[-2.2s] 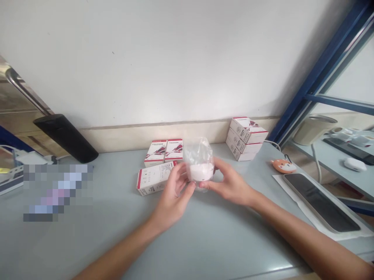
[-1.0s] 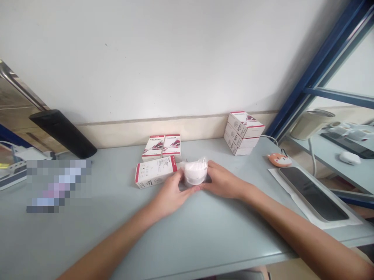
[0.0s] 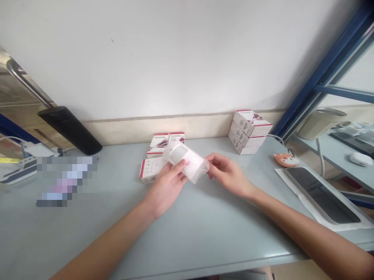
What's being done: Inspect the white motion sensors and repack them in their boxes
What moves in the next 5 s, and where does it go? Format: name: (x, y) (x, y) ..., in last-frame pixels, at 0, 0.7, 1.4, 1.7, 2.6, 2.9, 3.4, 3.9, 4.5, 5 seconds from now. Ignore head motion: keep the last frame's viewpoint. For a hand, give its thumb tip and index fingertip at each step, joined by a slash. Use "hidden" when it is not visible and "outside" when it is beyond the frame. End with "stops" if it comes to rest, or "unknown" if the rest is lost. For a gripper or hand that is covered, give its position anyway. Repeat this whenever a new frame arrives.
white motion sensor in plastic bag: (187, 162) (184, 161) (190, 160) (198, 160) (200, 168) (196, 170) (199, 165) (196, 165) (198, 146) (204, 141)
red and white sensor box: (151, 170) (151, 170) (151, 170) (151, 170) (151, 170) (151, 170) (151, 170) (151, 170) (171, 163) (179, 176)
left hand: (185, 160)/(186, 149) (182, 159)/(183, 148) (189, 164)/(185, 147) (193, 171)/(173, 145) (196, 172)/(195, 164) (183, 159)/(189, 154) (197, 177)/(196, 156) (181, 158)/(199, 167) (177, 160)/(180, 156) (185, 181)/(193, 167)
right hand: (204, 165)/(205, 170) (208, 165)/(202, 161) (210, 157)/(207, 155) (217, 153)/(221, 159) (213, 150)/(218, 162) (210, 153)/(215, 166) (213, 150)/(218, 164) (217, 154)/(219, 163) (216, 147)/(207, 155) (214, 151)/(215, 151)

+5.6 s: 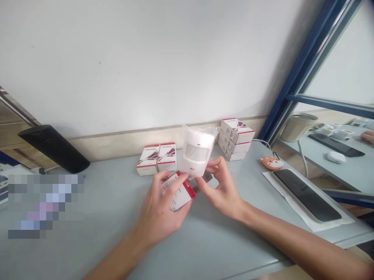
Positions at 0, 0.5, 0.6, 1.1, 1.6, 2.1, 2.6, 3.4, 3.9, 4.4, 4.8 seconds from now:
white motion sensor in plastic bag: (196, 154) (187, 159) (188, 159) (186, 159) (185, 159) (185, 164) (173, 176) hidden hidden hidden hidden
red and white sensor box: (176, 193) (171, 189) (170, 187) (168, 182) (167, 181) (169, 181) (175, 181) (189, 190) (188, 192) (188, 190) (182, 182)
left hand: (184, 195)/(186, 176) (180, 188)/(182, 173) (178, 187)/(184, 177) (177, 183)/(183, 177) (176, 184)/(178, 175) (178, 184)/(177, 169) (178, 188)/(174, 182) (178, 187)/(181, 181) (178, 188)/(183, 186) (181, 191)/(179, 181) (163, 175)/(162, 173)
right hand: (197, 178)/(208, 173) (192, 183)/(200, 177) (192, 182)/(200, 177) (192, 178)/(192, 176) (193, 181)/(191, 173) (201, 172)/(195, 163) (193, 196)/(182, 189) (196, 183)/(197, 176) (197, 185)/(199, 181) (201, 181)/(199, 179) (191, 195)/(190, 166)

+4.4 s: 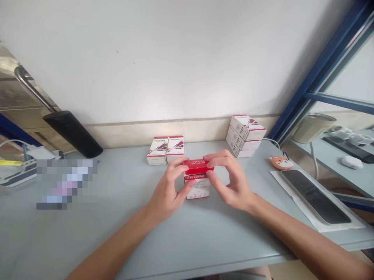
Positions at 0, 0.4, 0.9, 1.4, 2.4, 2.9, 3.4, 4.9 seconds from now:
red and white sensor box: (198, 180) (191, 172) (163, 146) (154, 141) stops
red and white sensor box: (254, 130) (254, 130) (254, 130) (254, 130) (254, 130) (190, 153) (194, 160) (193, 161)
left hand: (190, 180)/(189, 170) (173, 164)/(172, 162) (143, 152)/(147, 149) (153, 154)/(150, 150) (154, 157)/(140, 146) (199, 163)/(184, 140) (183, 168)/(199, 150) (188, 169)/(202, 146)
right hand: (211, 172)/(209, 169) (199, 185)/(200, 157) (165, 161)/(160, 149) (184, 158)/(180, 147) (246, 131)/(254, 122) (204, 172)/(203, 152) (207, 167)/(203, 147) (217, 151)/(217, 146)

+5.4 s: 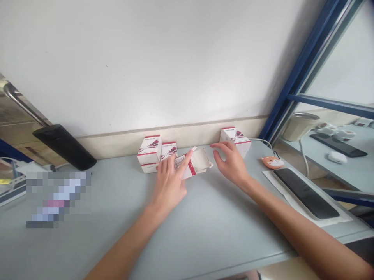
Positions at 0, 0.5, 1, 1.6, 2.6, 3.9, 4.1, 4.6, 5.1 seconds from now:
red and white sensor box: (184, 166) (186, 169) (185, 167) (183, 164) (198, 164) (195, 152) stops
white motion sensor: hidden hidden hidden hidden hidden (215, 168) (207, 181) (210, 184) (195, 185)
clear plastic bag: hidden hidden hidden hidden hidden (218, 159) (209, 169) (196, 131) hidden
left hand: (177, 176)/(192, 152) (176, 177)/(195, 155) (176, 176)/(193, 154) (176, 175)/(189, 151) (198, 175)/(194, 152) (210, 175)/(215, 168) (205, 180)/(212, 183) (212, 192)/(211, 178) (191, 170)/(201, 175)
right hand: (215, 153)/(210, 149) (202, 168)/(191, 166) (199, 170)/(196, 172) (216, 158)/(214, 159) (218, 150)/(215, 152) (234, 139)/(226, 146) (226, 147)/(222, 156) (207, 119)/(206, 124) (209, 127)/(201, 131)

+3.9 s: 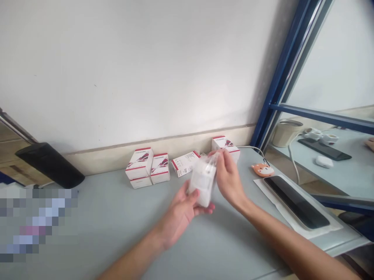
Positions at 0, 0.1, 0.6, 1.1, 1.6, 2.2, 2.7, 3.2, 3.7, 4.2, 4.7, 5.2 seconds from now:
white motion sensor: (202, 182) (195, 196) (198, 200) (182, 201) (186, 186) (189, 195) (199, 203) (189, 196) (187, 195) (180, 192) (173, 187) (165, 182)
clear plastic bag: (205, 173) (195, 185) (185, 143) hidden hidden hidden hidden hidden hidden hidden hidden (197, 153)
left hand: (197, 190)/(204, 182) (191, 196)/(200, 199) (199, 209)/(199, 193) (179, 186)/(189, 190) (176, 179)/(184, 174) (182, 186)/(194, 185) (188, 195)/(196, 192) (182, 187)/(195, 191) (178, 190)/(194, 186) (174, 186)/(186, 186) (168, 181)/(178, 182) (159, 177)/(170, 177)
right hand: (219, 153)/(212, 159) (210, 162)/(207, 170) (195, 132)/(195, 136) (195, 141)/(189, 144) (204, 158)/(189, 165) (196, 163)/(193, 178) (220, 141)/(214, 151) (252, 128)/(248, 136) (249, 131)/(249, 141) (215, 151)/(213, 161) (192, 163)/(191, 154) (207, 143)/(206, 148)

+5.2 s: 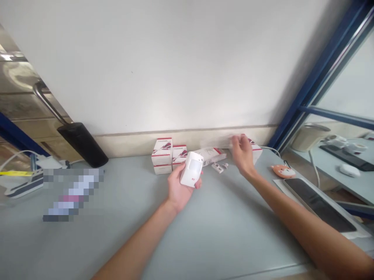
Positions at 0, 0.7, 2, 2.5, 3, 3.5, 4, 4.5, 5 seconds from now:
white motion sensor: (192, 170) (198, 174) (198, 172) (196, 173) (198, 171) (204, 172) (203, 172) (196, 164) (189, 162)
clear plastic bag: (221, 146) (224, 156) (206, 155) (205, 149) (204, 148) (202, 159) (203, 168) (192, 162) (190, 161)
left hand: (187, 165)/(196, 166) (192, 167)/(206, 172) (196, 168)/(200, 162) (195, 167)/(195, 165) (192, 163)/(198, 163) (204, 174)/(201, 162) (208, 179)/(203, 166) (194, 161)/(198, 159) (184, 157)/(186, 155)
right hand: (233, 137)/(230, 143) (233, 138)/(236, 151) (215, 155)/(211, 155) (206, 169)/(202, 169) (206, 161)/(204, 165) (209, 176)/(207, 174) (207, 188)/(203, 182) (208, 170)/(211, 174) (210, 163)/(209, 160)

